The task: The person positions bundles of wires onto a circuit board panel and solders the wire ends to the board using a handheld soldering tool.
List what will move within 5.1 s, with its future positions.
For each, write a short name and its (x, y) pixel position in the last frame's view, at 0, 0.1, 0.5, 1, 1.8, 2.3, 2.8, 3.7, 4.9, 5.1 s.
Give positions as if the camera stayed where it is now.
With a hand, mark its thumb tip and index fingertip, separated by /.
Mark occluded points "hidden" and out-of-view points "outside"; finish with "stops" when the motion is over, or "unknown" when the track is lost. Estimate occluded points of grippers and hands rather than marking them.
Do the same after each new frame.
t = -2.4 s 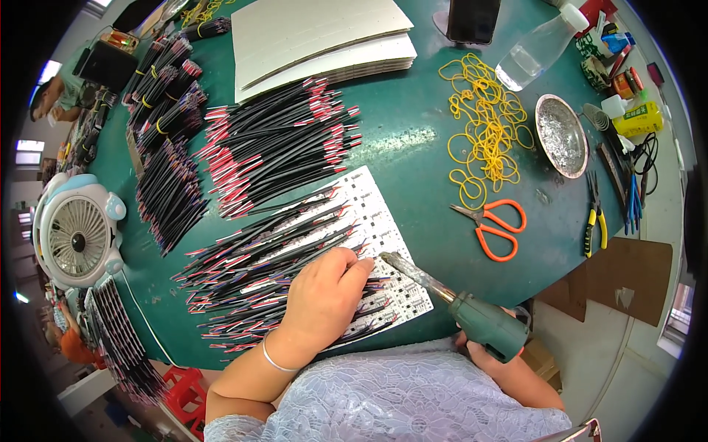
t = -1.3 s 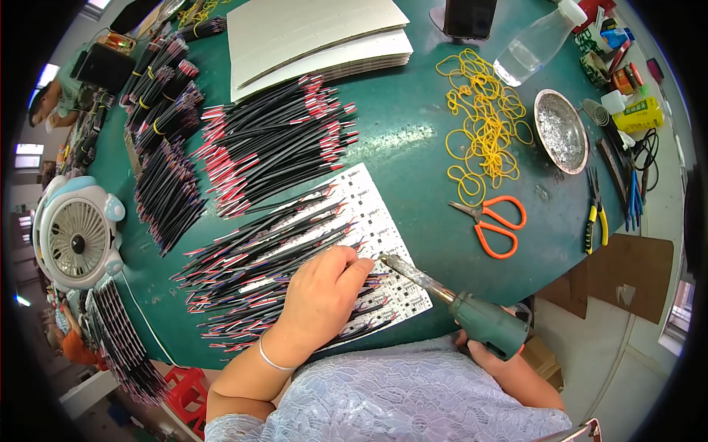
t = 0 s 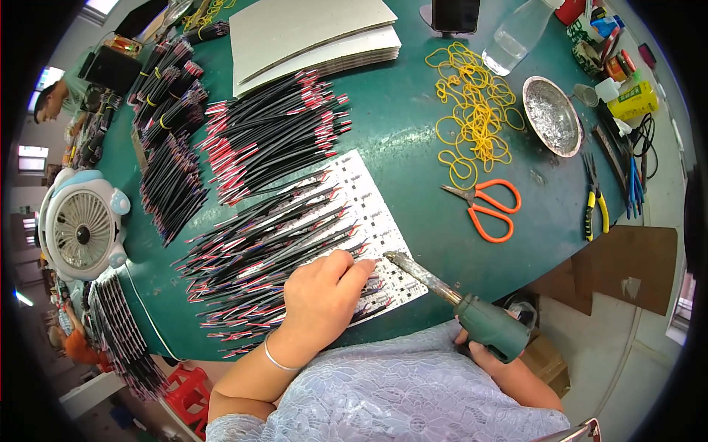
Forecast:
green soldering gun: (473, 313) (472, 313) (469, 311) (474, 322) (466, 319) (509, 312) (487, 324) (471, 324) (486, 329) (505, 322)
small bunch of black wires with blue and red tips: (363, 291) (362, 291) (363, 292) (367, 293) (365, 288) (345, 306) (371, 296) (372, 303) stops
left hand: (350, 282)/(368, 267) (350, 281)/(367, 266) (355, 282)/(368, 268) (352, 286)/(367, 268) (356, 280)/(367, 269) (345, 299)/(361, 279) (359, 294)/(373, 282) (359, 293)/(375, 279) (369, 296)/(375, 285) (359, 300)/(376, 285)
right hand: (461, 344)/(463, 317) (456, 347)/(462, 312) (458, 339)/(459, 319) (460, 333)/(456, 321) (457, 344)/(456, 327) (488, 345)/(482, 314) (472, 349)/(468, 334) (464, 345)/(461, 330) (468, 353)/(465, 338) (486, 359)/(479, 321)

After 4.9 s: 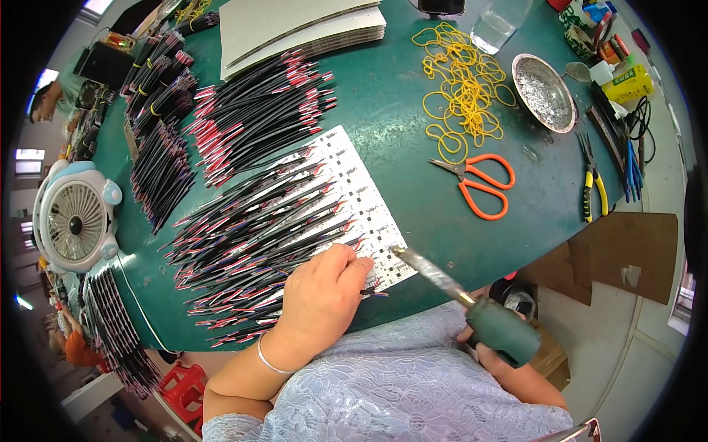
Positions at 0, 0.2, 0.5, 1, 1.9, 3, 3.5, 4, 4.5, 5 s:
green soldering gun: (485, 316) (504, 309) (506, 318) (489, 321) (477, 323) (484, 334) (475, 325) (519, 240) (467, 209) (519, 196)
white circuit board panel with wires: (319, 213) (319, 213) (319, 213) (319, 213) (319, 213) (319, 213) (319, 213) (319, 213) (300, 251) (307, 258)
small bunch of black wires with blue and red tips: (364, 291) (362, 289) (354, 310) hidden hidden hidden hidden hidden hidden hidden
left hand: (358, 279)/(365, 266) (349, 283)/(365, 266) (352, 313)/(361, 302) (363, 293)/(372, 279) (371, 290)/(372, 280) (368, 292)/(377, 282) (373, 293)/(379, 280) (372, 292)/(379, 271) (310, 260)/(291, 215) (281, 134)/(284, 116)
right hand: (465, 341)/(462, 326) (485, 348)/(477, 308) (490, 351)/(479, 318) (473, 347)/(469, 334) (469, 350)/(465, 332) (468, 345)/(466, 336) (464, 345)/(465, 331) (507, 289)/(488, 243) (462, 256)/(448, 214) (514, 238)/(502, 195)

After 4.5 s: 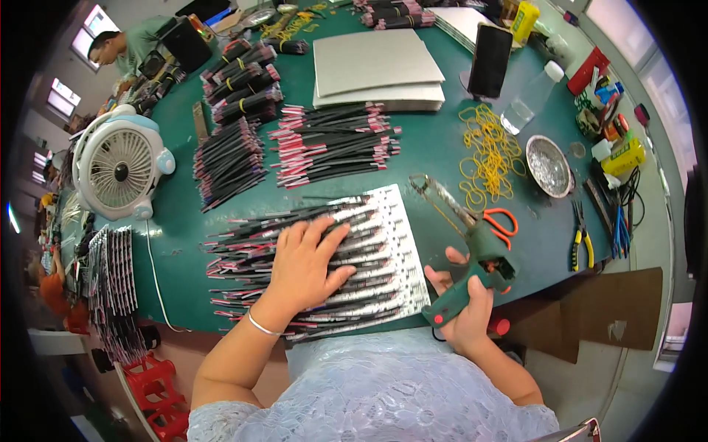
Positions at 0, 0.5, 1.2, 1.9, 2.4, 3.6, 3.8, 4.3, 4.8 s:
green soldering gun: (480, 243) (519, 238) (539, 259) (529, 216) (550, 203) (475, 258) (469, 256) (484, 252) (474, 260)
bunch of black wires with red and white tips: hidden (336, 136) (313, 120) (239, 140) (348, 175) (352, 219) stops
left hand: (350, 268)/(346, 227) (346, 164)/(352, 150) (320, 131)/(326, 123) (249, 135)/(247, 118) (365, 179)/(377, 169) (377, 221)/(383, 211) stops
right hand: (474, 276)/(466, 248) (513, 267)/(506, 239) (529, 283)/(522, 257) (520, 249)/(511, 217) (548, 238)/(537, 208) (468, 286)/(471, 260) (466, 284)/(466, 261) (474, 283)/(469, 263) (470, 291)/(467, 272)

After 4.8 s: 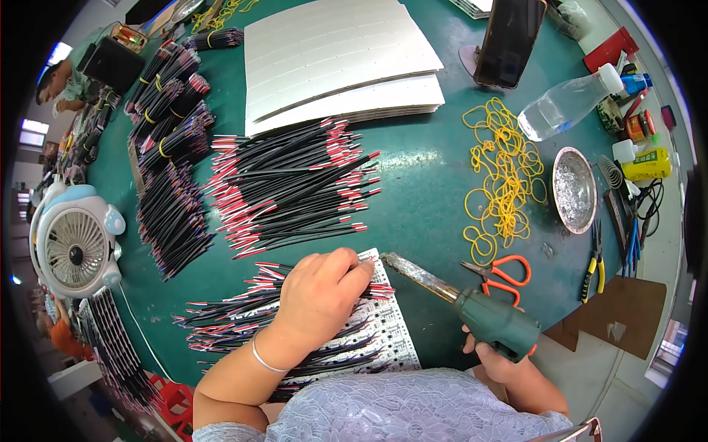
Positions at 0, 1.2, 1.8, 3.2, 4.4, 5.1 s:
green soldering gun: (476, 309) (473, 313) (511, 301) (471, 326) (473, 326) (485, 325)
bunch of black wires with red and white tips: (324, 283) (323, 281) (317, 287) (327, 303) stops
left hand: (356, 281)/(367, 268) (348, 285)/(368, 270) (347, 293)/(364, 279) (365, 297)/(370, 285) stops
right hand: (468, 347)/(467, 324) (470, 347)/(466, 322) (503, 344)/(500, 295) (466, 357)/(462, 337) (466, 363)/(465, 341) (478, 359)/(472, 334)

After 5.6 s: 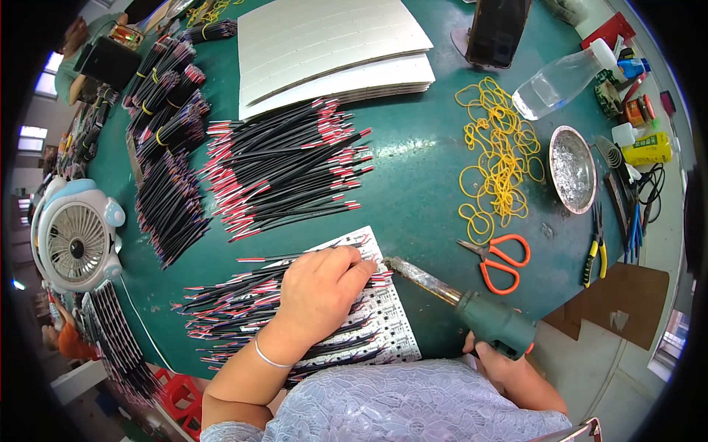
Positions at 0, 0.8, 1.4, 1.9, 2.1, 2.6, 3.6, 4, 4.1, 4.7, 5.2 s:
green soldering gun: (476, 312) (503, 316) (487, 320) (477, 318) (476, 317) (485, 319) (488, 323) (481, 325) (483, 325) (500, 329) (486, 329)
bunch of black wires with red and white tips: (322, 285) (322, 309) (331, 303) (332, 303) (331, 304) (331, 304) (332, 305) (332, 305) (332, 305) (328, 324) (329, 311)
left hand: (357, 279)/(371, 267) (359, 308)/(365, 291) (367, 300)/(375, 281) (363, 299)/(375, 282) (367, 297)/(374, 281) (368, 298)/(375, 281) (369, 299)/(377, 282) (369, 300)/(376, 284) (369, 301)/(377, 284) (360, 326)/(370, 307) (359, 309)/(378, 288)
right hand: (467, 349)/(463, 330) (491, 351)/(487, 312) (474, 355)/(470, 334) (468, 352)/(467, 332) (468, 351)/(467, 331) (479, 353)/(473, 329) (481, 357)/(473, 332) (474, 358)/(469, 338) (476, 358)/(471, 336) (492, 368)/(484, 325) (473, 361)/(471, 343)

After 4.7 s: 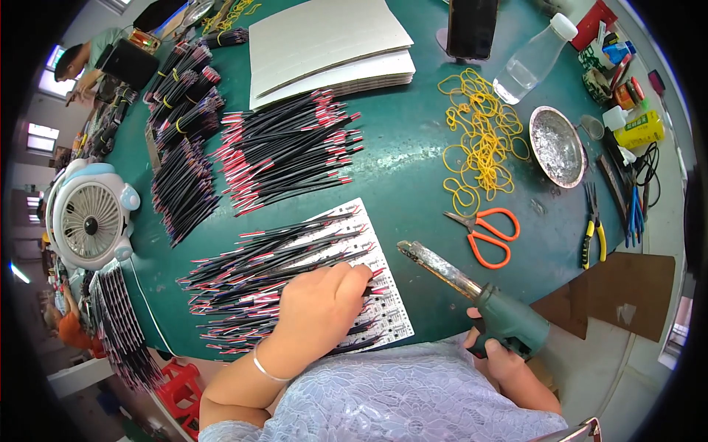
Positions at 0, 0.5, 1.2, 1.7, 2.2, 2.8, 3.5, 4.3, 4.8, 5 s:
green soldering gun: (494, 307) (482, 310) (467, 309) (613, 281) (507, 312) (471, 320) (479, 330) (466, 327) (476, 328) (470, 327)
bunch of black wires with red and white tips: (321, 294) (323, 282) (326, 273) (324, 275) (327, 292) (330, 290) stops
left hand: (352, 299)/(361, 277) (352, 282)/(370, 260) (355, 276)/(373, 260) (351, 276)/(370, 260) (352, 287)/(371, 267) (361, 285)/(373, 272) stops
right hand: (488, 347)/(479, 305) (469, 344)/(467, 324) (459, 345)/(461, 323) (583, 300)/(589, 268) (496, 343)/(493, 308) (459, 351)/(457, 333) (463, 347)/(458, 327) (462, 347)/(456, 334) (462, 355)/(460, 337) (462, 354)/(461, 333)

